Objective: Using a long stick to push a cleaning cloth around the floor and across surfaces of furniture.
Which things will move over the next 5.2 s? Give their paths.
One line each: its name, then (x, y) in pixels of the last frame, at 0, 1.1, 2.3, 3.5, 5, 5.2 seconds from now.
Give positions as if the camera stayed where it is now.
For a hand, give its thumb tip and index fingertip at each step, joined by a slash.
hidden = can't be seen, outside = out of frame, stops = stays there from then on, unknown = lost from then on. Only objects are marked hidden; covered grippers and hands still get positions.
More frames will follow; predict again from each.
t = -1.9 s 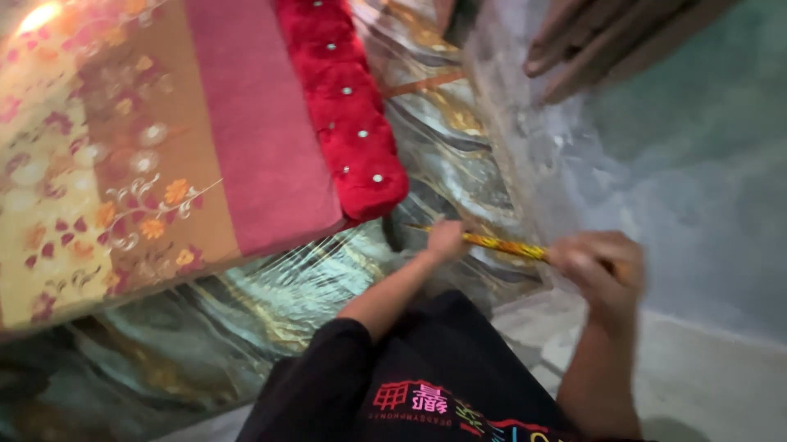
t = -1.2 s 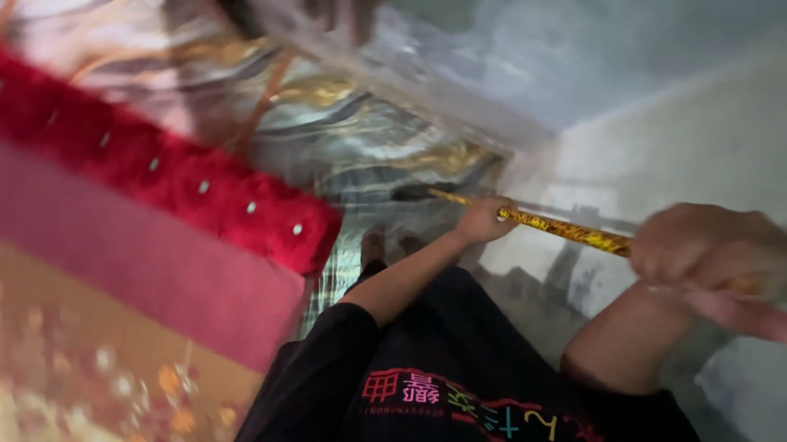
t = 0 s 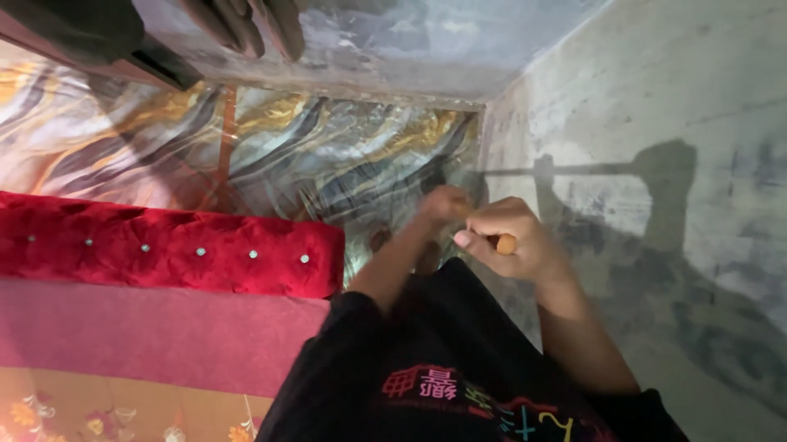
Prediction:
broom with yellow leopard-print handle: (465, 210) (494, 128) (403, 96) (390, 98) (353, 135) (372, 140)
left hand: (469, 215)/(467, 202) (499, 138)/(495, 145) (406, 109)/(405, 107) (410, 107)/(405, 101) (371, 138)/(369, 132) (406, 144)/(399, 126)
right hand: (458, 238)/(489, 248) (507, 105)/(528, 128) (407, 105)/(446, 95) (365, 115)/(399, 111) (369, 130)/(382, 140) (328, 158)/(343, 157)

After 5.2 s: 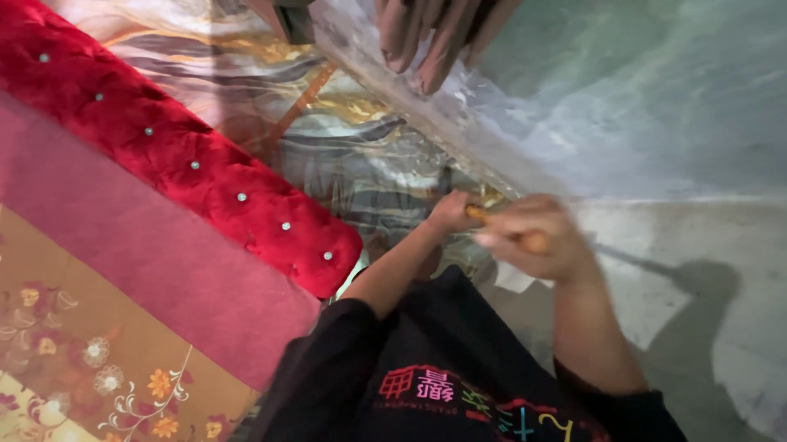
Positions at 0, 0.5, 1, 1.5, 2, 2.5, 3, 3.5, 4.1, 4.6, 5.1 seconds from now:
broom with yellow leopard-print handle: (476, 214) (391, 181) (441, 177) (342, 67) (363, 30) (307, 41) (354, 69) (330, 83) (289, 35) (180, 34) (243, 39)
left hand: (480, 220)/(481, 202) (384, 174)/(384, 166) (459, 181)/(461, 170) (349, 79)/(349, 76) (384, 58)/(377, 56) (326, 48)/(319, 56) (355, 77)/(363, 97) (335, 110)/(334, 113) (306, 61)/(300, 70) (213, 44)/(210, 52) (295, 71)/(287, 65)
right hand: (485, 238)/(493, 242) (434, 220)/(430, 218) (394, 189)/(432, 188) (320, 71)/(351, 64) (335, 6)/outside (309, 18)/(330, 19) outside outside outside outside outside

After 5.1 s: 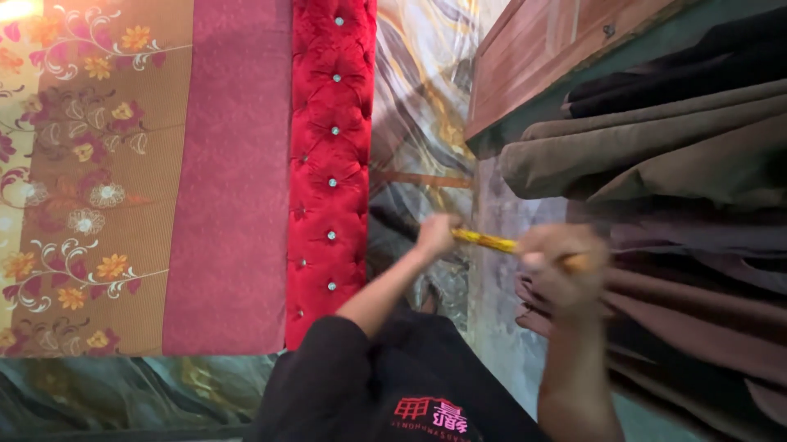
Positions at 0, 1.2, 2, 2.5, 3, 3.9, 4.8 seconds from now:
broom with yellow leopard-print handle: (470, 237) (459, 219) (486, 192) (512, 111) (517, 26) (504, 3) outside
left hand: (462, 236)/(462, 226) (449, 209)/(450, 204) (476, 190)/(474, 188) (488, 132)/(487, 128) (504, 58)/(499, 61) (503, 37)/(491, 41) (497, 3)/(480, 29)
right hand: (532, 255)/(543, 265) (479, 298)/(516, 310) (501, 220)/(530, 232) (553, 89)/(572, 109) outside/(572, 4) outside outside

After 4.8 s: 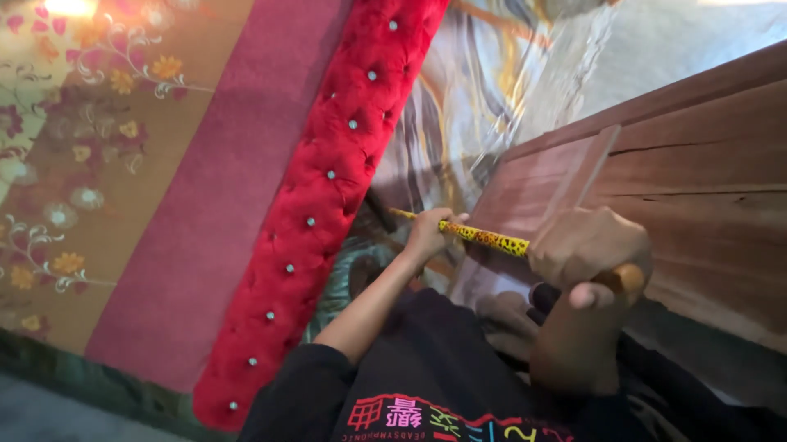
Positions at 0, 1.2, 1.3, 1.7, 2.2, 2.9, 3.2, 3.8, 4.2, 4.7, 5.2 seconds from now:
broom with yellow leopard-print handle: (465, 232) (492, 140) (488, 151) (469, 168) (470, 172) (501, 189) (493, 181) (505, 215) (513, 159) (524, 188) (593, 110)
left hand: (468, 221)/(448, 232) (498, 134)/(484, 139) (492, 150)/(477, 154) (479, 169)/(470, 170) (465, 178)/(456, 180) (489, 208)/(488, 200) (476, 191)/(486, 188) (484, 232)/(491, 225) (509, 172)/(503, 167) (489, 211)/(503, 204) (570, 129)/(558, 128)
right hand: (583, 299)/(578, 293) (521, 173)/(538, 196) (560, 183)/(569, 217) (458, 183)/(487, 202) (578, 178)/(566, 214) (599, 191)/(587, 223) (503, 187)/(530, 214) (554, 193)/(574, 230) (510, 168)/(531, 198) (588, 146)/(605, 187) (658, 100)/(679, 136)

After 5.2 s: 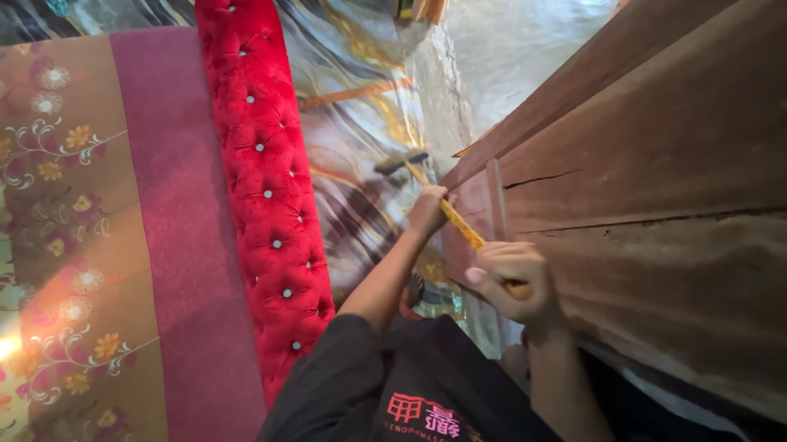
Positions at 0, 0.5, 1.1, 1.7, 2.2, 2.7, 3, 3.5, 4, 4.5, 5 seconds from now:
broom with yellow leopard-print handle: (453, 215) (446, 170) (424, 139) (386, 76) (363, 72) (388, 32) (369, 38) outside outside (378, 36) (383, 36)
left hand: (456, 199)/(447, 202) (450, 178)/(443, 179) (437, 167)/(430, 168) (414, 101)/(405, 111) (362, 95)/(355, 112) (390, 77)/(381, 92) (363, 75)/(359, 84) (358, 29)/(351, 40) (372, 45)/(361, 53) (396, 81)/(388, 86) (402, 87)/(388, 94)
right hand: (470, 272)/(507, 288) (446, 151)/(467, 172) (401, 73)/(429, 96) outside/(408, 30) outside/(391, 11) outside outside outside outside outside outside

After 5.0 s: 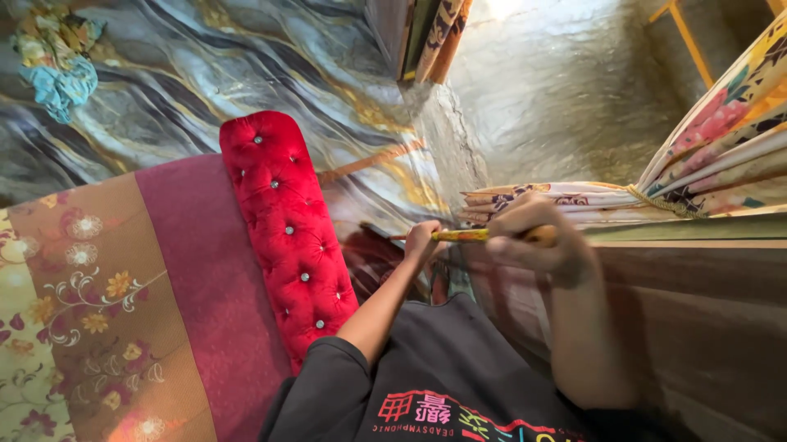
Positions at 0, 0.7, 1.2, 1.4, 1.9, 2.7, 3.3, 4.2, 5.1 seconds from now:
broom with yellow leopard-print handle: (453, 236) (415, 207) (372, 163) (373, 148) (390, 167) (368, 68) outside outside outside
left hand: (450, 229)/(437, 235) (433, 190)/(416, 201) (386, 180)/(369, 170) (385, 162)/(376, 152) (383, 177)/(381, 180) (382, 64)/(374, 92) outside/(262, 20) outside outside
right hand: (500, 249)/(531, 255) (434, 228)/(463, 228) (359, 165)/(375, 171) (359, 135)/(377, 148) (423, 114)/(443, 128) (391, 46)/(411, 33) outside outside outside

